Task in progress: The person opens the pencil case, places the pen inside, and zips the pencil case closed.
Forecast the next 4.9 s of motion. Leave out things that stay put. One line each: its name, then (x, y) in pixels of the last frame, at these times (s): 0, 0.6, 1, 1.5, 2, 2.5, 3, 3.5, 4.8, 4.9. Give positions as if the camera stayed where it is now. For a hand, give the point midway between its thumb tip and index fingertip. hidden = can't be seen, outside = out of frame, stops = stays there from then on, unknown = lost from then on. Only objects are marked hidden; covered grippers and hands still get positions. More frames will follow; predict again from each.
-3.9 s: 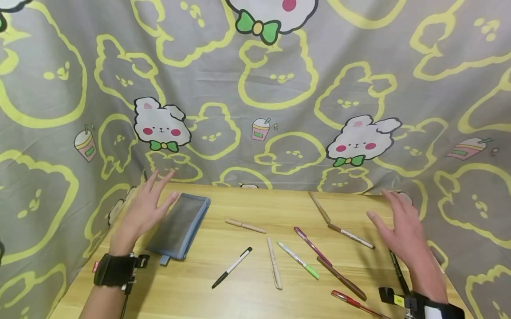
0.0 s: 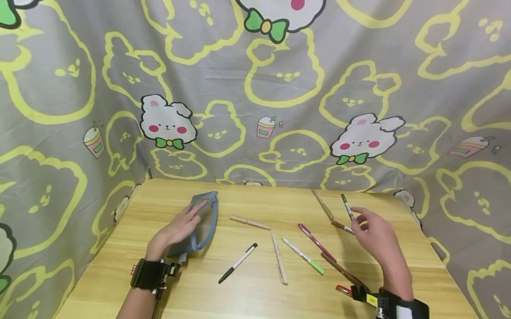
black marker: (350, 214) (303, 205) (282, 207) (263, 212) (236, 218) (221, 220) (210, 221) hidden hidden hidden
right hand: (358, 217) (310, 207) (289, 208) (269, 212) (240, 217) (225, 218) (214, 217) (217, 214) (245, 228) (247, 228)

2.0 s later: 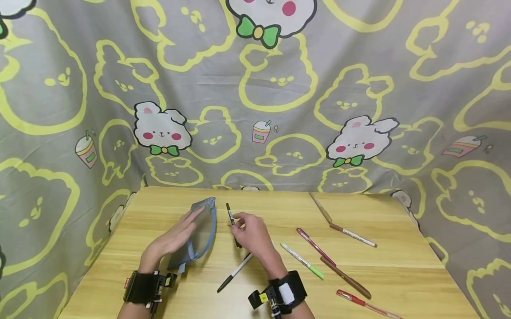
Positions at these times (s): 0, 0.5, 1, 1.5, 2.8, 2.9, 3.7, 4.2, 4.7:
black marker: (233, 223) (217, 226) (207, 227) hidden hidden hidden hidden hidden hidden
right hand: (237, 222) (222, 224) (210, 223) (214, 221) (242, 234) (244, 234) (282, 219) (315, 213) (339, 215)

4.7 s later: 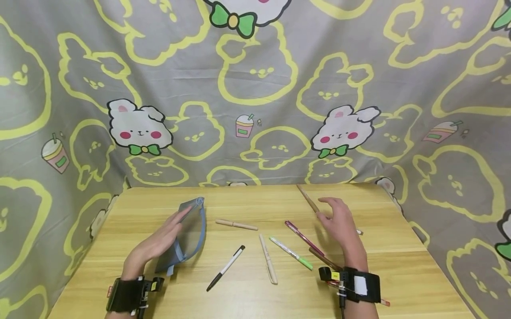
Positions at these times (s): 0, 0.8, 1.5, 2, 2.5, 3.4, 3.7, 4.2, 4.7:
white marker with brown cap: (359, 231) (337, 222) (337, 221) (329, 213) (310, 213) (284, 215) (267, 218) (241, 221) (219, 227)
right hand: (325, 207) (344, 225) (345, 223) (337, 213) (317, 212) (292, 214) (275, 216) (249, 220) (228, 226)

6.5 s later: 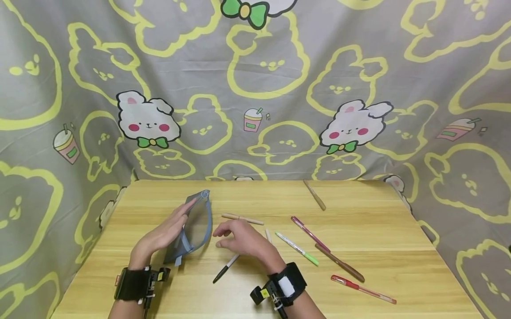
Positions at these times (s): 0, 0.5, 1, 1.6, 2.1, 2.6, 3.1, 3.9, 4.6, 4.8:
black and white pen: (232, 261) (232, 261) (232, 260) (232, 258) (229, 252) (230, 238) (231, 227) (218, 224) hidden hidden
right hand: (220, 241) (230, 262) (237, 263) (237, 261) (235, 253) (235, 240) (235, 229) (222, 225) (207, 220) (213, 219)

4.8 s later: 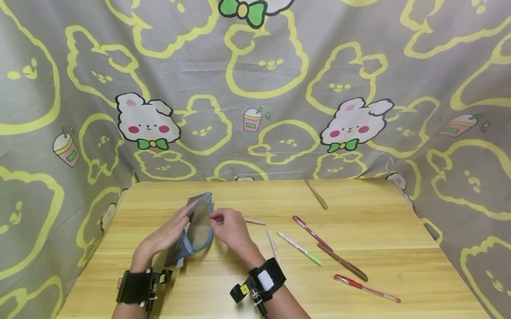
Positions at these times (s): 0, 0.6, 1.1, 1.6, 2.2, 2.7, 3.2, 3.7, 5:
tan pen: (316, 194) (316, 194) (316, 194) (316, 194) (308, 185) (311, 188) (311, 188) (299, 185) (260, 198)
right hand: (214, 220) (237, 208) (267, 190) (293, 180) (316, 189) (321, 195) (321, 191) (307, 185) (268, 201)

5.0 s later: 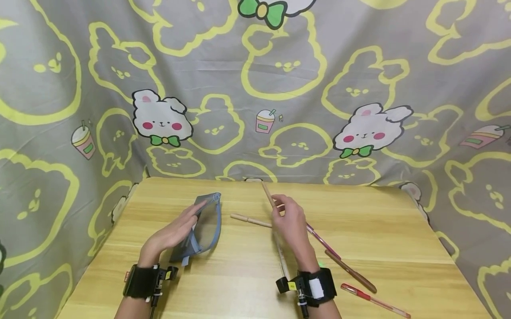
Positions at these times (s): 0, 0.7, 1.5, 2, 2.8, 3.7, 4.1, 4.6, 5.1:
tan pen: (271, 201) (244, 216) (216, 222) hidden hidden hidden hidden hidden hidden
maroon gel pen: (321, 240) (321, 240) (321, 240) (321, 240) (321, 240) (321, 240) (315, 234) (311, 230) (312, 230)
right hand: (278, 204) (251, 218) (221, 221) (217, 221) (237, 222) (284, 215) (303, 215) (313, 225) (317, 232)

